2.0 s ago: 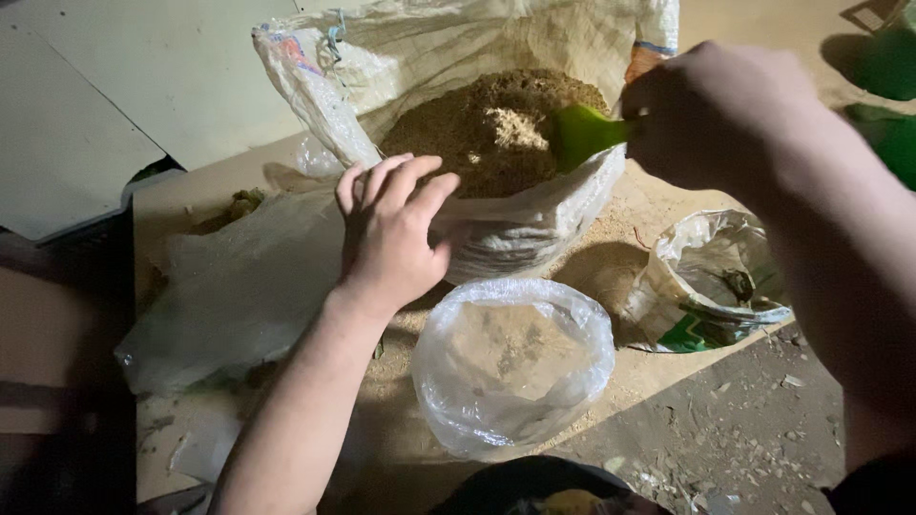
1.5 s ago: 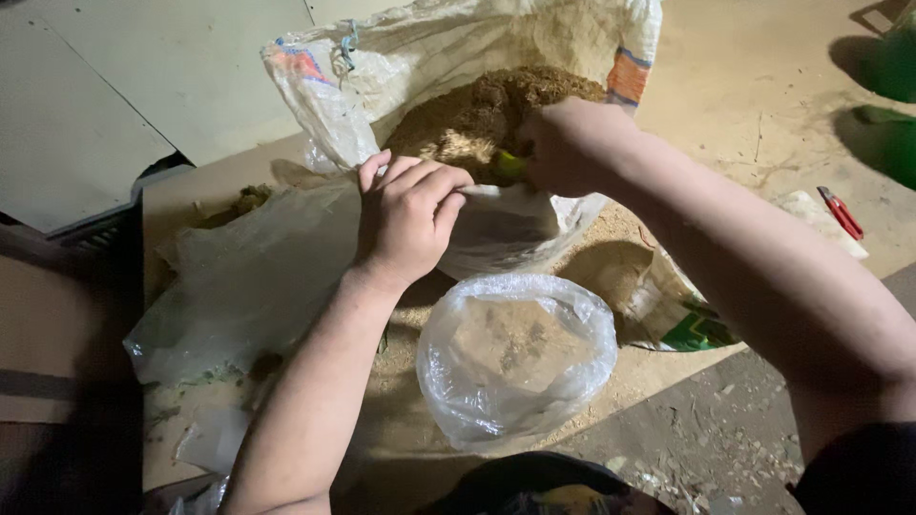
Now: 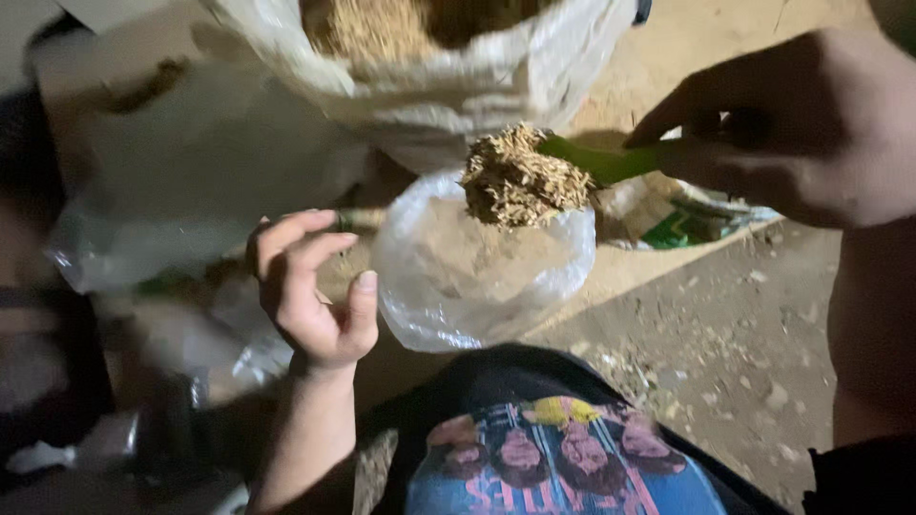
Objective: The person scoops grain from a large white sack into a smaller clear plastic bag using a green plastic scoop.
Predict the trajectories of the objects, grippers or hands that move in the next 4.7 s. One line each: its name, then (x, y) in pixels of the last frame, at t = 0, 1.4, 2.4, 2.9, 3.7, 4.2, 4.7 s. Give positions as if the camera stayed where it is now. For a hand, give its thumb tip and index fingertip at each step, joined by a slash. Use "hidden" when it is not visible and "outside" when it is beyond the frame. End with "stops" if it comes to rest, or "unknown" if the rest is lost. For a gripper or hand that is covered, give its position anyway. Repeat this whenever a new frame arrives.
green plastic scoop: (572, 160) outside outside (508, 20) (571, 203) (560, 183) outside
large white grain sack: (437, 57) (413, 25) (401, 22) (419, 55) (419, 55) (419, 55) outside
left hand: (371, 267)/(345, 236) (350, 106)/(248, 53) (320, 90)/(158, 16) (330, 106)/(314, 105) (332, 298)/(328, 289) (285, 279)/(266, 263) (300, 70)/(209, 55)
right hand: (670, 169)/(643, 141) (532, 11)/(570, 1) outside (583, 2)/outside (632, 192)/(619, 185) (649, 181)/(631, 156) outside

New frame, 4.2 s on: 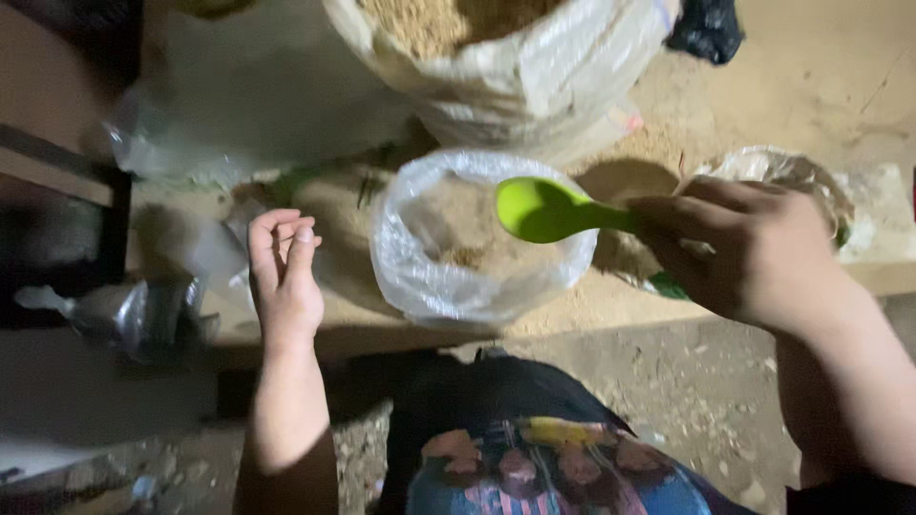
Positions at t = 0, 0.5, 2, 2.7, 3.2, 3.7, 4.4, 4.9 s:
green plastic scoop: (565, 213) outside (533, 0) (562, 237) (498, 213) (533, 33) (453, 27) (449, 57)
large white grain sack: (494, 57) (471, 15) (463, 97) (463, 97) (463, 97) (463, 97) (470, 10) (465, 8)
left hand: (305, 231)/(294, 214) (370, 57)/(302, 25) (374, 73)/outside (394, 249)/(348, 180) (386, 262)/(351, 204) (340, 127)/(308, 94) (409, 97)/(409, 99) (407, 84)/(399, 60)
right hand: (646, 234)/(635, 206) outside (557, 5)/outside (627, 240)/(603, 235) (539, 234)/(533, 218) (601, 98)/(612, 76) (467, 55)/(469, 43) (456, 78)/(464, 69)

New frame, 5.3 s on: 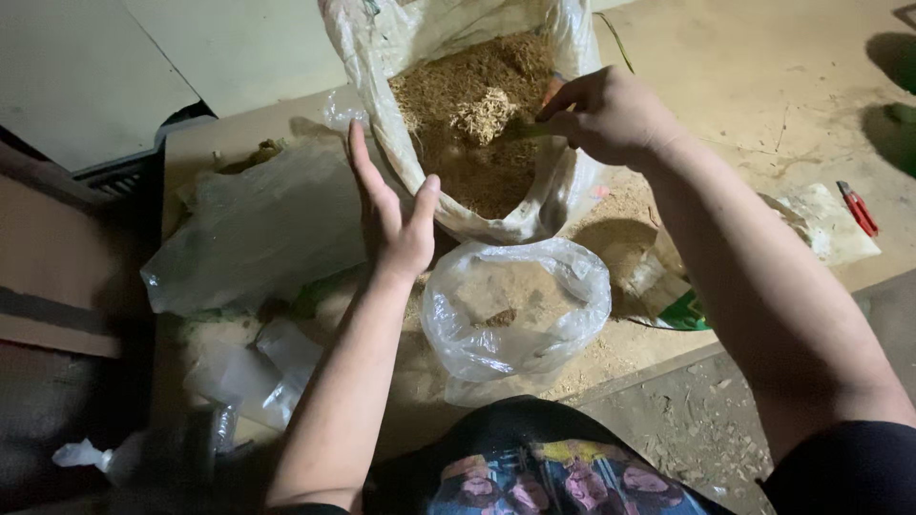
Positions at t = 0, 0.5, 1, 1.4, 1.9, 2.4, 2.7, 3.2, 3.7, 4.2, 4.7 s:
green plastic scoop: (518, 129) (595, 157) (715, 268) (565, 278) (718, 193) (569, 131) (548, 163) (517, 176) (512, 161) (581, 130) (681, 201)
large white grain sack: (472, 117) (508, 190) (508, 190) (508, 190) (508, 190) (487, 133) (489, 135) (482, 141) (476, 134) (518, 130) (518, 130)
left hand: (436, 178)/(356, 120) (425, 238)/(367, 181) (404, 311)/(397, 279) (428, 314)/(419, 283) (416, 258)/(394, 235) (448, 194)/(431, 189) (448, 208)/(445, 217) (448, 207)/(448, 188) (451, 188)/(436, 159) (476, 251)/(405, 170) (454, 281)/(398, 217)
right hand: (541, 127)/(546, 119) (666, 148)/(655, 127) (766, 266)/(750, 253) (602, 279)/(612, 276) (786, 215)/(790, 200) (611, 126)/(624, 138) (585, 136)/(587, 146) (526, 178)/(539, 167) (536, 160)/(542, 148) (632, 122)/(623, 109) (748, 191)/(736, 184)

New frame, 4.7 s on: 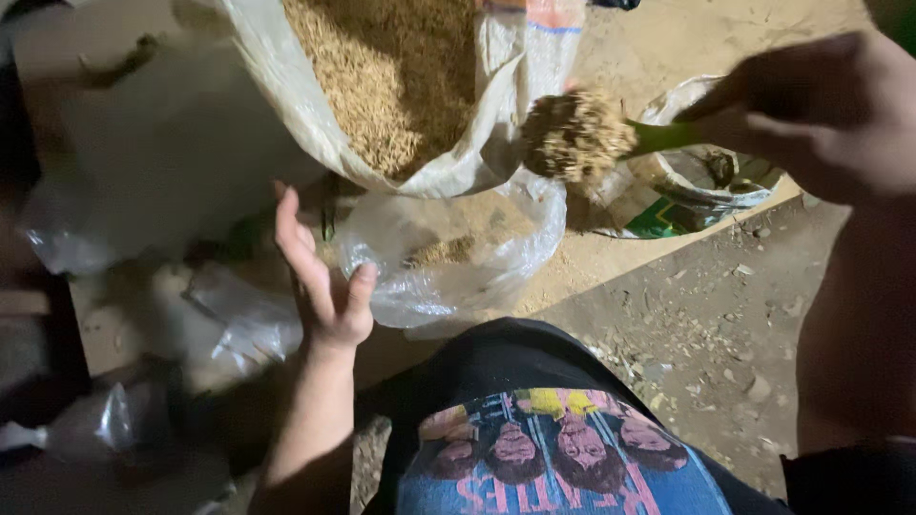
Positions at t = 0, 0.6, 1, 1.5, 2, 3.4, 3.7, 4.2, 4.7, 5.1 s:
green plastic scoop: (630, 137) (511, 194) (679, 55) outside outside outside (743, 29) (720, 40) (652, 103) (788, 34)
large white grain sack: (408, 79) (408, 79) (408, 79) outside outside outside outside outside (411, 22) (408, 20)
left hand: (368, 268)/(285, 192) (354, 272)/(285, 223) (243, 200)/(216, 161) (304, 52)/outside (322, 120)/(306, 62) (355, 89)/(357, 82) (363, 34)/outside (418, 87)/(381, 88) (409, 179)/(404, 145) (369, 190)/(342, 174)
right hand: (708, 123)/(694, 111) (547, 203)/(560, 198) (688, 128)/(725, 113) outside outside (650, 5)/(666, 15) (615, 47)/(602, 56) (556, 123)/(591, 133) (549, 144)/(564, 131) (688, 87)/(664, 121)

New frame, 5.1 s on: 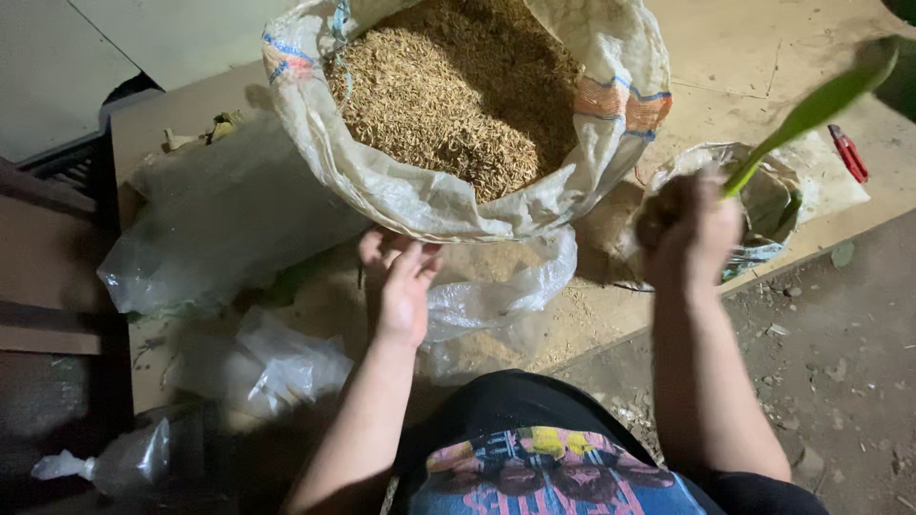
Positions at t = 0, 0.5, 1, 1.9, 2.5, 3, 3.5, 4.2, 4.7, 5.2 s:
green plastic scoop: (799, 122) (573, 186) (497, 148) (462, 137) (502, 140) (520, 168) (505, 281) (578, 187) (573, 130) (504, 147)
large white grain sack: (461, 112) (451, 119) (431, 115) (442, 137) (442, 137) (442, 137) (442, 137) (442, 137) (442, 137) (436, 117)
clear plastic bag with rolled rim: (494, 293) (494, 293) (494, 293) (494, 293) (477, 287) (479, 266) (473, 285) (475, 298) (441, 308) (441, 308)
left hand: (414, 247)/(390, 233) (405, 273)/(387, 244) (420, 273)/(407, 229) (394, 201)/(397, 211) (474, 318)/(466, 302) (469, 320)/(475, 306) (476, 359)/(485, 347) (494, 387)/(476, 340) (480, 354)/(467, 307) (386, 209)/(379, 174)
right hand: (709, 164)/(688, 193) (613, 197)/(611, 193) (530, 145)/(525, 143) (476, 137)/(485, 128) (529, 146)/(525, 125) (573, 175)/(570, 159) (544, 283)/(537, 269) (660, 232)/(649, 204) (624, 148)/(620, 151) (550, 159)/(549, 164)

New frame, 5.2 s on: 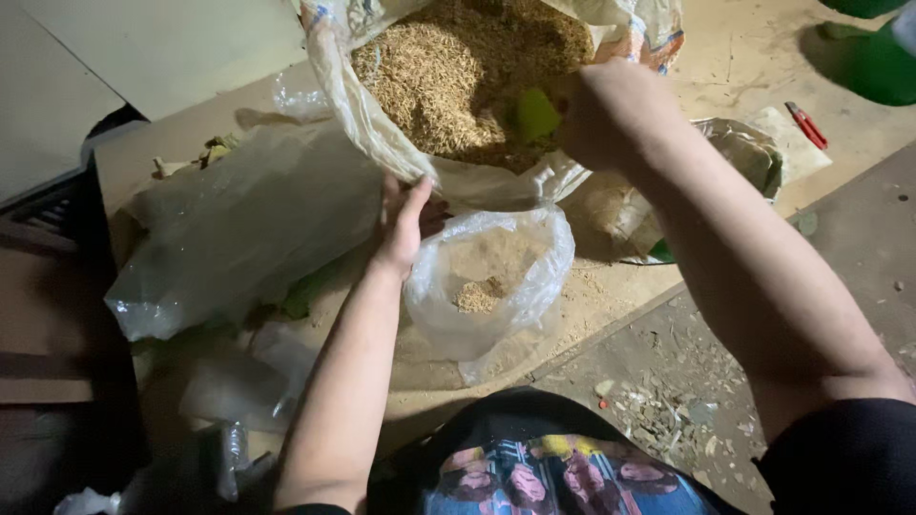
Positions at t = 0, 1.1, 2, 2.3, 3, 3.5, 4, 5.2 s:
green plastic scoop: (538, 113) (477, 122) (471, 171) (479, 244) (551, 184) outside outside (483, 72)
large white grain sack: (472, 89) (470, 79) (506, 126) (506, 126) (506, 126) (475, 50) (482, 51) (484, 69)
left hand: (424, 185)/(409, 155) (429, 159)/(426, 146) (361, 231)/(326, 211) (363, 313)/(343, 299) (347, 249)/(325, 232) (402, 100)/(330, 80) (431, 85)/(411, 33) (452, 57)/(437, 5)
right hand: (585, 119)/(582, 126) (487, 133)/(498, 119) (528, 179)/(520, 161) (531, 246)/(517, 234) (629, 216)/(615, 194) outside (512, 24)/(511, 20) (511, 69)/(524, 82)

